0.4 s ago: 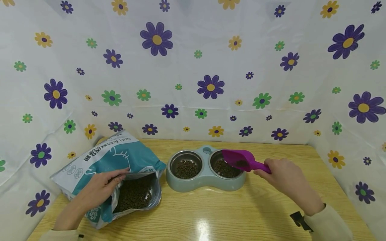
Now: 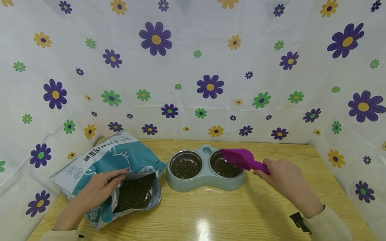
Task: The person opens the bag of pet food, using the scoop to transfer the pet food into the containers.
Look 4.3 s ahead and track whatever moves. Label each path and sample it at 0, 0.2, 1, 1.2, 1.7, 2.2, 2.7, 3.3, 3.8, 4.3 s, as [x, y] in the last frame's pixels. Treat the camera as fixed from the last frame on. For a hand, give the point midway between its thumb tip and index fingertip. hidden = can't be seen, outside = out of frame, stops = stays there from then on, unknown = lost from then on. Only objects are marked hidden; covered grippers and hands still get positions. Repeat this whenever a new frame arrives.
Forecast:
purple plastic scoop: [243, 159] [242, 159] [211, 178] [195, 185] [171, 198] [166, 198] [157, 197] [153, 196] stops
right hand: [251, 171] [251, 171] [230, 185] [217, 192] [192, 200] [181, 203] [169, 199] [171, 199] [171, 201] [168, 199]

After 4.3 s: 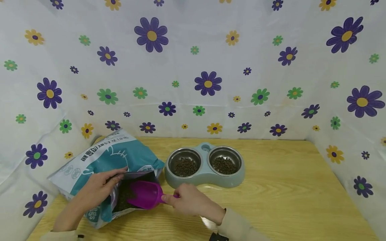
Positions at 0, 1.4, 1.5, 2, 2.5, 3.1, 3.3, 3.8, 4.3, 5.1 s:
purple plastic scoop: [148, 195] [172, 184] [179, 182] [226, 168] [242, 161] [243, 158] [243, 158] [243, 156] [231, 153] [175, 189]
right hand: [166, 198] [196, 192] [202, 190] [241, 177] [252, 171] [248, 170] [248, 170] [249, 169] [241, 168] [196, 195]

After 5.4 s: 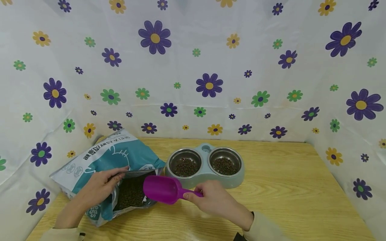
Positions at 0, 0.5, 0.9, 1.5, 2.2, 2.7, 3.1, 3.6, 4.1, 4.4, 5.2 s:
purple plastic scoop: [168, 190] [159, 192] [152, 194] [149, 192] [151, 193] [155, 192] [164, 187] [196, 167] [229, 161] [237, 160] [235, 163]
right hand: [184, 196] [171, 197] [166, 195] [168, 197] [172, 197] [180, 195] [190, 191] [217, 176] [243, 171] [248, 169] [244, 173]

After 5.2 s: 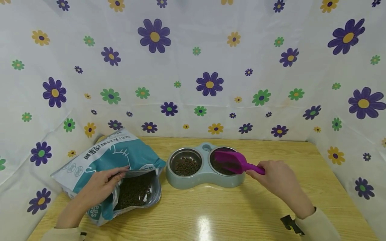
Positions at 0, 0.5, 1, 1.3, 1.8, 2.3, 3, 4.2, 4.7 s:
purple plastic scoop: [236, 162] [243, 158] [216, 170] [183, 186] [162, 190] [151, 192] [145, 193] [159, 188] [192, 170]
right hand: [244, 172] [250, 170] [232, 179] [204, 190] [178, 194] [167, 192] [164, 193] [185, 191] [212, 176]

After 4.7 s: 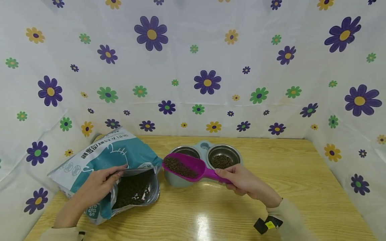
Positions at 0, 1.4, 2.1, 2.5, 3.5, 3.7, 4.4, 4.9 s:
purple plastic scoop: [190, 168] [197, 155] [199, 156] [202, 152] [168, 190] [164, 192] [150, 195] [143, 192]
right hand: [210, 174] [208, 162] [205, 166] [209, 165] [191, 190] [185, 195] [164, 199] [159, 198]

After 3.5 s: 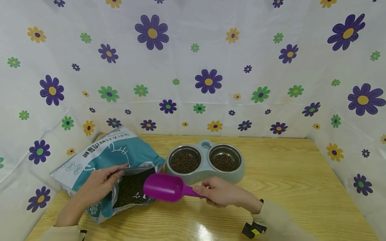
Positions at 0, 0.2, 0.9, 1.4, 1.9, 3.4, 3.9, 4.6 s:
purple plastic scoop: [169, 189] [165, 191] [150, 194] [144, 191] [148, 191] [187, 185] [220, 167] [240, 159]
right hand: [192, 190] [186, 194] [165, 198] [160, 197] [170, 202] [209, 196] [237, 183] [250, 173]

